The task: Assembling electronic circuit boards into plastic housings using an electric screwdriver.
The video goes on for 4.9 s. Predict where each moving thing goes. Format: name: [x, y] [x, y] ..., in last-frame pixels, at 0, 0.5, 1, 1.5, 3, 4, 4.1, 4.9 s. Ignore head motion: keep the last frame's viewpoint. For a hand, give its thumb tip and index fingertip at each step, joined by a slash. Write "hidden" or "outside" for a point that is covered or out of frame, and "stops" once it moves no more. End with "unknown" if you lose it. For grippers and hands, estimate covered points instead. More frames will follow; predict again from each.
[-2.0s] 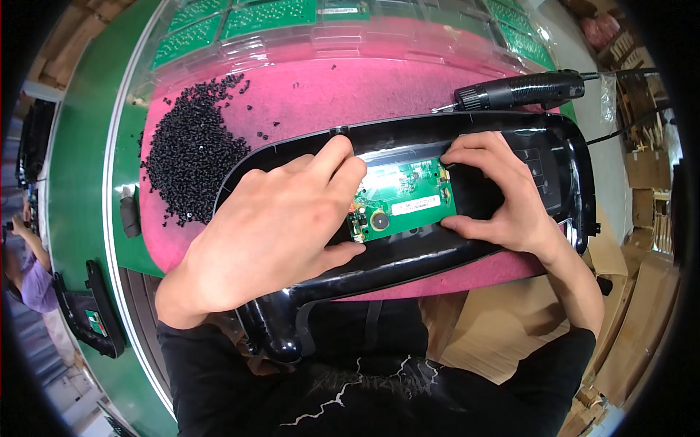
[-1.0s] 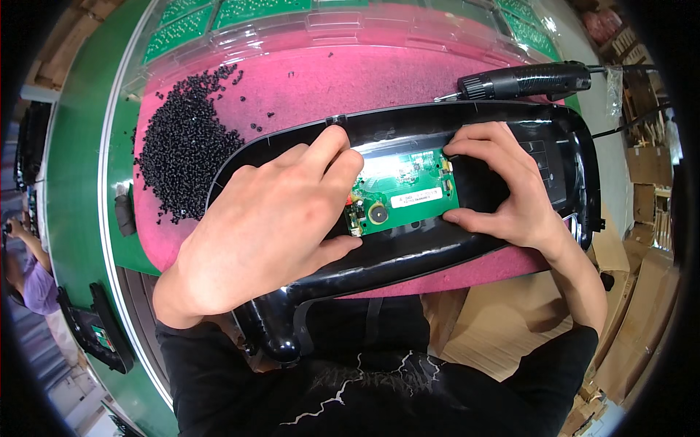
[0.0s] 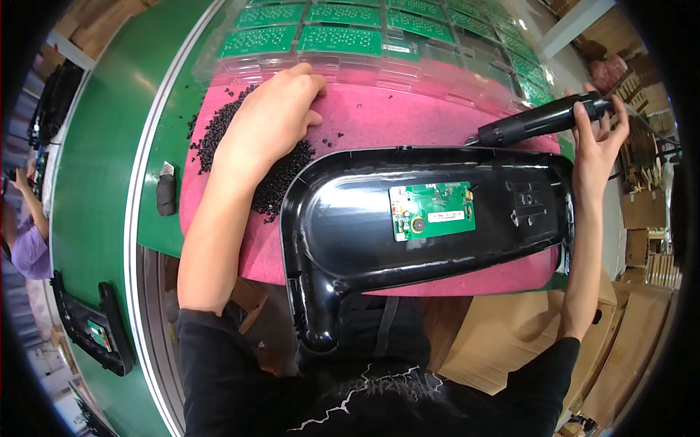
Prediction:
black electric screwdriver: [540, 120] [542, 99] [566, 193] [570, 243] [568, 189] [554, 234] [552, 237] [548, 249]
small bunch of black screws: hidden hidden [443, 193] [432, 204] hidden [424, 210] [427, 211] [429, 224]
left hand: [309, 113]/[317, 87] [307, 101]/[313, 86] [429, 196]/[443, 179] [420, 209]/[425, 198] [407, 218]/[414, 204] [415, 214]/[420, 198] [417, 216]/[422, 200] [417, 220]/[420, 207]
right hand: [574, 105]/[600, 96] [547, 83]/[524, 64] [648, 199]/[624, 155] [638, 308]/[641, 248] [611, 185]/[572, 148] [633, 279]/[623, 226] [627, 290]/[622, 233] [610, 320]/[616, 260]

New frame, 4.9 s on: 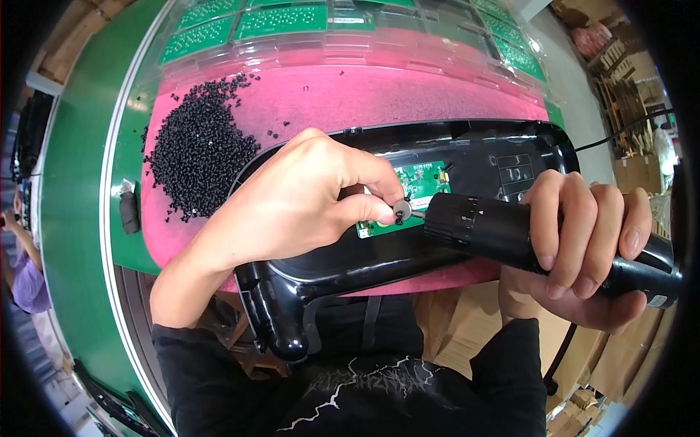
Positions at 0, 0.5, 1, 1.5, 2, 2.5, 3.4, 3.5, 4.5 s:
black electric screwdriver: [541, 240] [532, 235] [526, 229] [529, 228] [528, 186] [537, 217] [536, 222] [537, 224] [518, 128]
left hand: [382, 213]/[384, 197] [382, 215]/[381, 192] [374, 184]/[370, 167] [377, 142]/[363, 128] [374, 168]/[371, 144] [377, 172]/[375, 152] [400, 207]/[400, 195] [397, 197]/[397, 187] [367, 133]/[356, 121]
right hand: [621, 325]/[629, 250] [625, 313]/[627, 232] [608, 289]/[577, 192] [548, 352]/[523, 215] [465, 326]/[445, 182] [458, 414]/[444, 239] [650, 300]/[637, 217] [647, 304]/[635, 219] [491, 193]/[418, 102]

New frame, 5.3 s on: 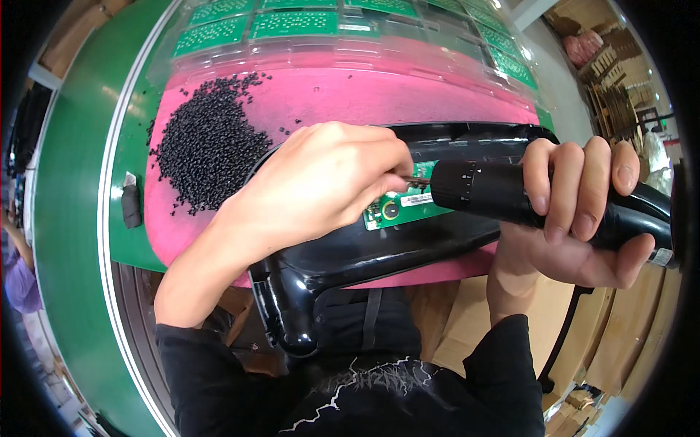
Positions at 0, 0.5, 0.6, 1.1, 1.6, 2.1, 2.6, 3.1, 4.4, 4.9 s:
black plastic housing: [410, 208] [410, 208] [410, 208] [410, 208] [410, 208] [406, 213] [506, 102] hidden hidden [70, 323]
green circuit board: [408, 198] [408, 198] [408, 198] [408, 198] [408, 198] [402, 204] [389, 204] hidden hidden [77, 330]
black electric screwdriver: [545, 202] [566, 194] [564, 194] [563, 200] [566, 186] [507, 93] [512, 101] [517, 110] stops
black plastic housing: hidden hidden hidden hidden hidden hidden hidden hidden [520, 306] [598, 288]
left hand: [396, 181]/[398, 167] [394, 199]/[402, 167] [393, 200]/[399, 171] [392, 195]/[398, 174] [351, 135]/[353, 107] [339, 162]/[335, 143] [216, 190]/[194, 157] [95, 175]/[90, 162] [55, 176]/[48, 168] [330, 246]/[340, 232]
right hand: [650, 266]/[628, 186] [617, 207]/[575, 154] [616, 209]/[575, 153] [598, 221]/[558, 163] [609, 213]/[555, 154] [560, 106]/[557, 90] [607, 240]/[633, 245] [498, 287]/[508, 288] [528, 318]/[525, 319] [626, 298]/[620, 289]

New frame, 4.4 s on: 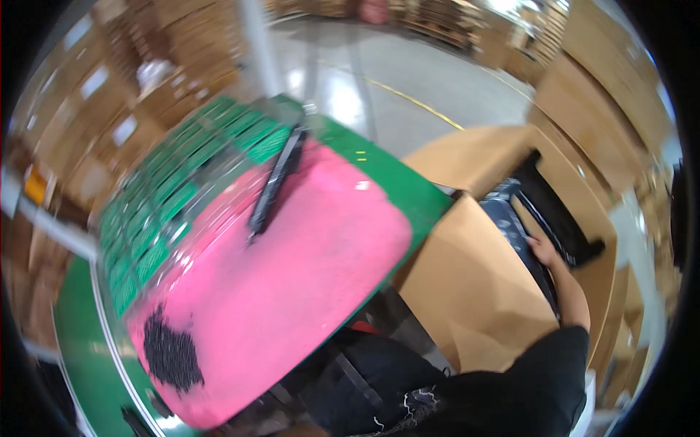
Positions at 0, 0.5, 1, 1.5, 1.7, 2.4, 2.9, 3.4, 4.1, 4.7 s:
black plastic housing: [514, 235] [539, 147] [309, 291] [287, 297] [272, 302] [271, 311] stops
green circuit board: [169, 205] [169, 205] [169, 205] [169, 205] [169, 205] [198, 274] [220, 297] [237, 324] [235, 317] [237, 315]
left hand: [103, 408]/[97, 405] [205, 374]/[199, 366] [236, 330]/[223, 324] [221, 309]/[218, 296] [208, 308]/[206, 296] [189, 310]/[154, 271] [211, 332]/[182, 291] [242, 360]/[221, 319] [245, 359]/[221, 323] [239, 350]/[213, 320]
right hand: [527, 236]/[528, 239] [562, 119]/[550, 122] [379, 259]/[383, 262] [207, 215]/[197, 197] [194, 222]/[189, 204] [196, 261]/[181, 258] [238, 263]/[227, 253] [296, 318]/[260, 277] [291, 308]/[257, 278] [289, 301]/[254, 261]

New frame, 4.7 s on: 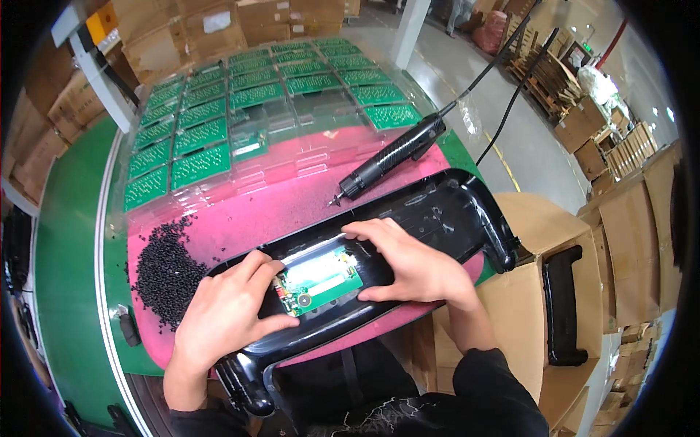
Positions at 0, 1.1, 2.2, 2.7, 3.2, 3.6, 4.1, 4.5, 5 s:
black electric screwdriver: [392, 157] [393, 151] [442, 248] [432, 255] [425, 218] [397, 212] [385, 208] [398, 229] [385, 268]
small bunch of black screws: hidden [211, 234] [284, 277] [285, 278] hidden hidden hidden hidden [311, 283]
left hand: [287, 314]/[271, 270] [208, 247]/[207, 236] [277, 281]/[277, 272] [285, 288]/[282, 278] [301, 306]/[294, 297] [296, 309]/[286, 304] [297, 308]/[290, 302] [303, 301]/[294, 294] [306, 297]/[300, 288]
right hand: [365, 283]/[354, 228] [376, 128]/[358, 106] [486, 275]/[451, 215] [501, 279]/[463, 221] [435, 224]/[405, 187] [382, 218]/[364, 190] [359, 221]/[336, 189] [460, 190]/[418, 178] [484, 259]/[447, 218]

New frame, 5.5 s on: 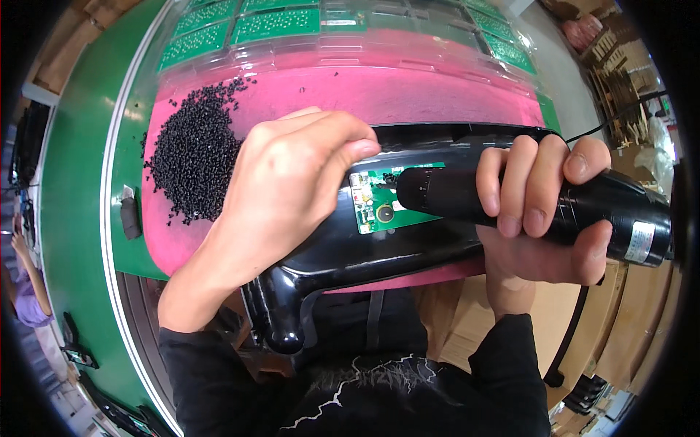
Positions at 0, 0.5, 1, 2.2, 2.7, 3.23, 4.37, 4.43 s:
black electric screwdriver: [530, 205] [502, 159] [500, 143] [519, 224] [478, 247] [545, 206] [577, 198] [578, 202]
left hand: [357, 136]/[356, 135] [354, 125]/[342, 125] [360, 158]/[353, 143] [372, 148]/[368, 140] [367, 154]/[368, 143] [380, 195]/[381, 183] [346, 326]/[352, 331] [350, 355]/[352, 367]
right hand: [607, 261]/[584, 173] [542, 175]/[474, 102] [550, 157]/[459, 87] [594, 279]/[533, 158] [504, 383]/[469, 212] [655, 272]/[643, 183] [628, 225]/[587, 152] [627, 230]/[586, 151]

